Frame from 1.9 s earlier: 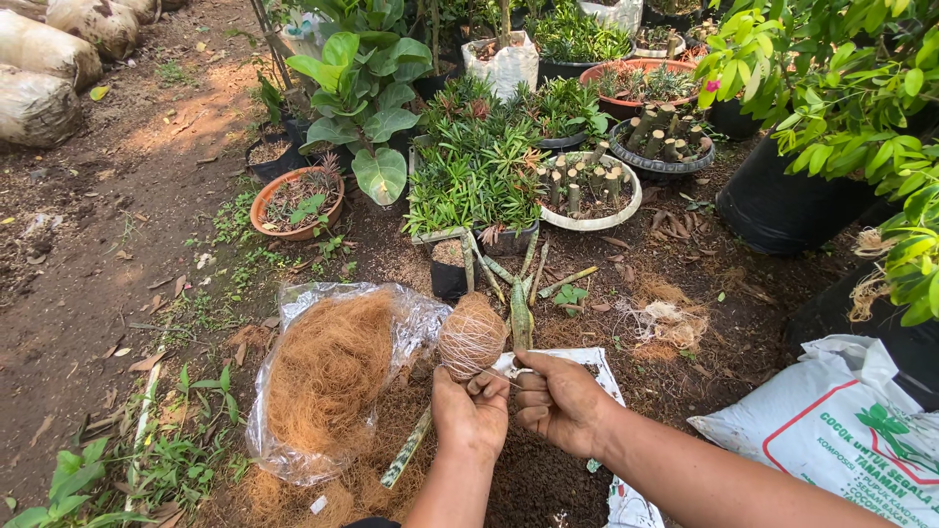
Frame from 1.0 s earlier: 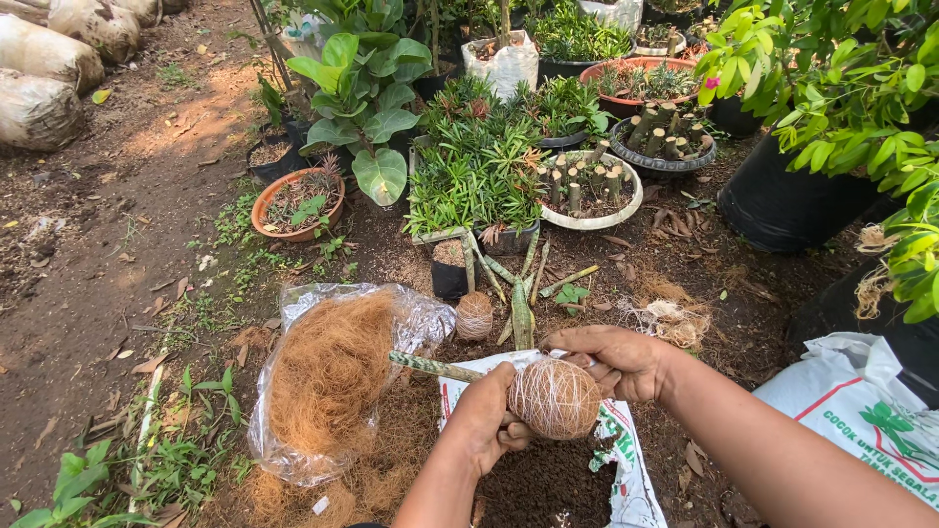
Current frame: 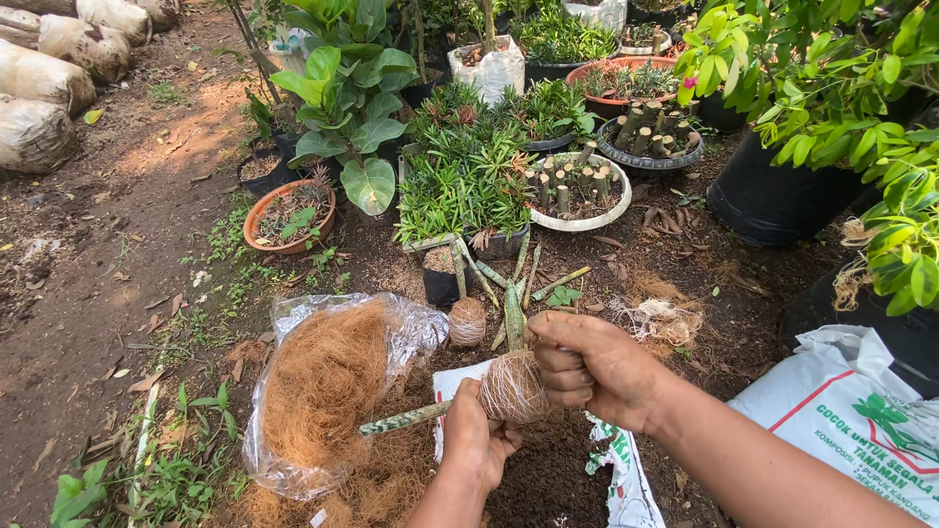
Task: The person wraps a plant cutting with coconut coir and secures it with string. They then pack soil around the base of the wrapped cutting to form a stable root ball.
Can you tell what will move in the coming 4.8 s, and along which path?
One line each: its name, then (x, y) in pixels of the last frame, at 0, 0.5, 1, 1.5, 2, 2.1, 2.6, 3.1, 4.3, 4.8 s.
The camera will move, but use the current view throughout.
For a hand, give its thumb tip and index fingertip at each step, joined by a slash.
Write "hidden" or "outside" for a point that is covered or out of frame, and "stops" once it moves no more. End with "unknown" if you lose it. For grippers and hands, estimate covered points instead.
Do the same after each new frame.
string-wrapped coir ball with cutting: (515, 387) (495, 383) (447, 374) (459, 382) (563, 453) (579, 461) (539, 428) (484, 382) (521, 400) (568, 426)
small white thread spool: hidden hidden hidden (514, 364) (565, 347) (566, 348) (521, 364) (523, 419) hidden (588, 321)
left hand: (473, 382)/(500, 386) (464, 394)/(510, 381) (427, 388)/(450, 368) (441, 368)/(482, 356) (522, 395)/(575, 411) (538, 399)/(567, 419) (497, 415)/(532, 405) (456, 403)/(493, 380) (469, 391)/(517, 371) (511, 392)/(561, 394)
right hand: (540, 321)/(565, 341) (502, 362)/(502, 384) (498, 368)/(491, 396) (524, 370)/(504, 381) (539, 350)/(545, 362) (544, 355)/(553, 360) (517, 372)/(526, 354) (489, 377)/(477, 362) (535, 345)/(533, 354) (558, 321)/(566, 330)

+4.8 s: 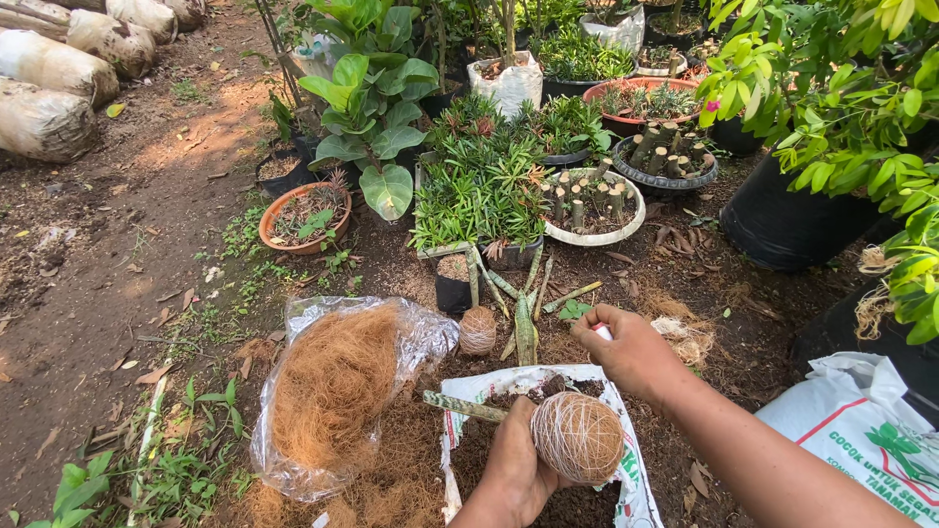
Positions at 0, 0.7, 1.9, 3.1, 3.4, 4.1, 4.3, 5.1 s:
string-wrapped coir ball with cutting: (577, 437) (510, 412) (487, 372) (542, 425) (551, 433) (519, 389) (516, 389) (513, 373)
small white thread spool: (602, 333) (535, 413) (528, 437) hidden hidden hidden hidden hidden
left hand: (521, 401)/(571, 405) (475, 404)/(518, 386) (449, 378)/(490, 365) (499, 384)/(567, 393) (504, 400)/(534, 406) (491, 367)/(513, 368) (484, 372)/(516, 366) (481, 381)/(493, 363)
right hand: (572, 331)/(579, 341) (497, 403)/(505, 404) (512, 405)/(523, 438) (569, 344)/(565, 354) (578, 340)/(585, 349) (567, 330)/(579, 359) (560, 346)/(568, 376) (502, 415)/(502, 431)

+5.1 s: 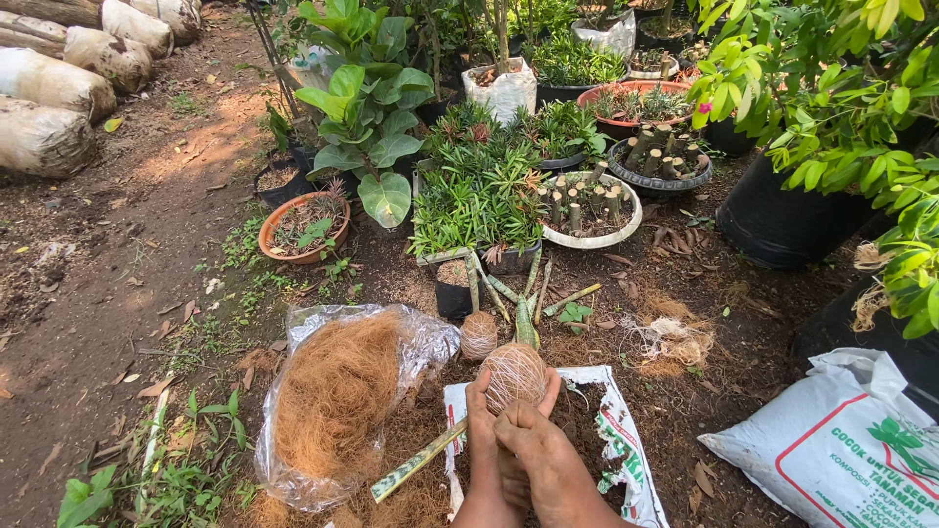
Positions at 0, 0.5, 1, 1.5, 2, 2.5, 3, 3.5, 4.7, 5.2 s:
string-wrapped coir ball with cutting: (514, 378) (474, 342) (493, 380) (546, 429) (556, 439) (514, 386) (468, 370) (514, 414) (543, 433) (523, 419)
small white thread spool: hidden (536, 440) (575, 385) hidden hidden hidden (543, 409) hidden hidden (548, 401)
left hand: (482, 388)/(494, 370) (432, 355)/(482, 323) (463, 370)/(504, 345) (513, 377)/(572, 398) (516, 401)/(543, 407) (475, 392)/(538, 401) (444, 373)/(479, 337) (468, 371)/(538, 360) (523, 381)/(543, 388) (503, 386)/(517, 389)
right hand: (503, 421)/(503, 438) (533, 403)/(528, 420) (562, 340)/(569, 361) (573, 336)/(587, 349) (534, 373)/(551, 397) (503, 407)/(501, 430) (544, 365)/(531, 390) (574, 327)/(577, 345) (547, 345)/(551, 379) (527, 367)/(533, 403)

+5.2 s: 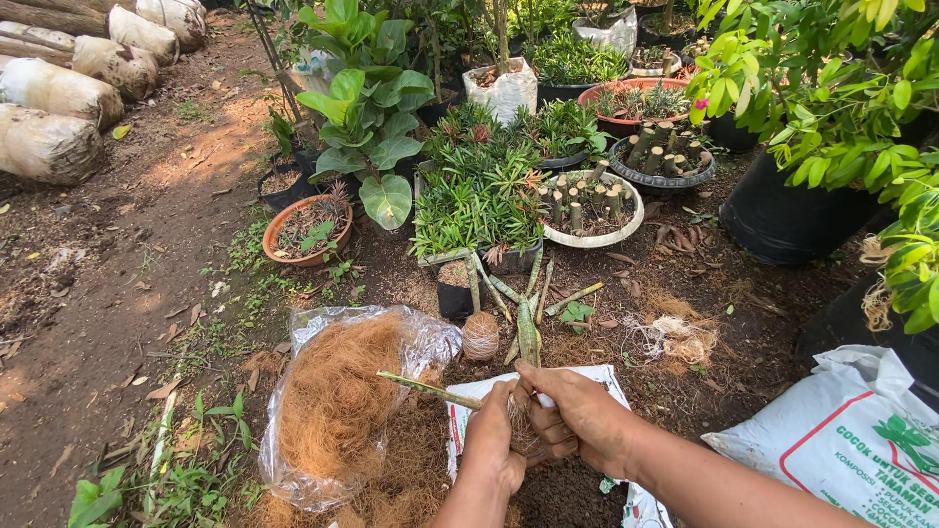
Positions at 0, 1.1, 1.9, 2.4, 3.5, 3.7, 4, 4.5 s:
string-wrapped coir ball with cutting: (522, 418) (482, 398) (514, 423) (544, 442) (472, 379) (466, 370) (460, 354) (457, 341)
small white thread spool: (544, 399) (564, 399) (567, 409) hidden hidden hidden hidden (472, 339)
left hand: (502, 385)/(517, 388) (461, 368)/(479, 367) (506, 390)/(500, 392) (534, 433)/(522, 416) (474, 388)/(447, 365) (460, 376)/(448, 357) (452, 356)/(442, 345) (455, 340)/(443, 332)
right hand: (523, 365)/(530, 401) (548, 362)/(557, 400) (525, 409)/(537, 389) (560, 460)/(552, 411) (485, 398)/(503, 350) (472, 395)/(485, 341) (463, 372)/(480, 336) (455, 349)/(467, 332)

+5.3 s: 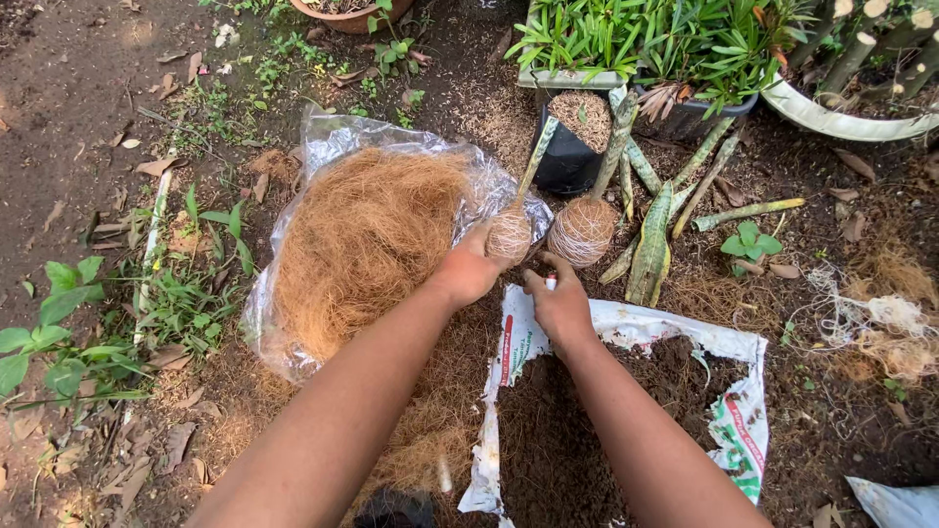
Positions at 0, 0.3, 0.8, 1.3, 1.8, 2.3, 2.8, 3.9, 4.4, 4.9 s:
string-wrapped coir ball with cutting: (508, 236) (506, 269) stops
small white thread spool: (550, 283) (552, 329) (506, 500) outside outside outside outside hidden hidden hidden
bare mottled green cutting: (627, 183) (627, 183) (627, 183) (627, 183) (627, 183) (627, 183) (627, 183) (618, 184) (665, 174) (743, 385)
left hand: (507, 259)/(486, 216) (471, 287)/(466, 256) (371, 516)/(371, 502) outside (393, 488)/(395, 474) (398, 481)/(402, 469) (430, 459)/(438, 444) (553, 350)/(550, 318) (547, 344)/(544, 326) (593, 447)/(578, 430)
right hand: (530, 277)/(549, 259) (558, 312)/(554, 289) (511, 475)/(524, 444) outside/(490, 515) (468, 500)/(480, 492) (480, 481)/(484, 473) (607, 441)/(602, 420) (628, 242)/(632, 222) (630, 207)/(639, 202) (687, 377)/(694, 352)

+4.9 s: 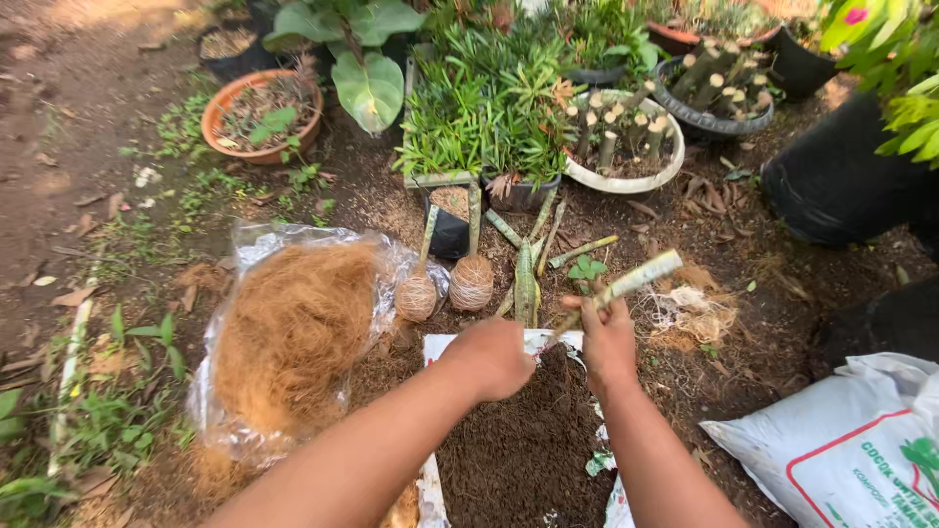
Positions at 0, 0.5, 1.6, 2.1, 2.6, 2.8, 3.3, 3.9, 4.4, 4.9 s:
bare mottled green cutting: (616, 289) (649, 348) (648, 329) (643, 336) (640, 327) (639, 324) (632, 319) stops
left hand: (521, 357)/(511, 352) (526, 445)/(521, 405) (528, 391)/(526, 372) (540, 389)/(536, 372) (510, 348)/(501, 339) (535, 364)/(515, 340) (545, 375)/(514, 353) (523, 368)/(514, 359) (541, 361)/(518, 353) (531, 362)/(529, 353)
right hand: (585, 299)/(589, 283) (618, 343)/(626, 331) (623, 323)/(626, 318) (620, 329)/(621, 325) (618, 320)/(618, 316) (618, 318)/(616, 315) (611, 316)/(608, 311) stops

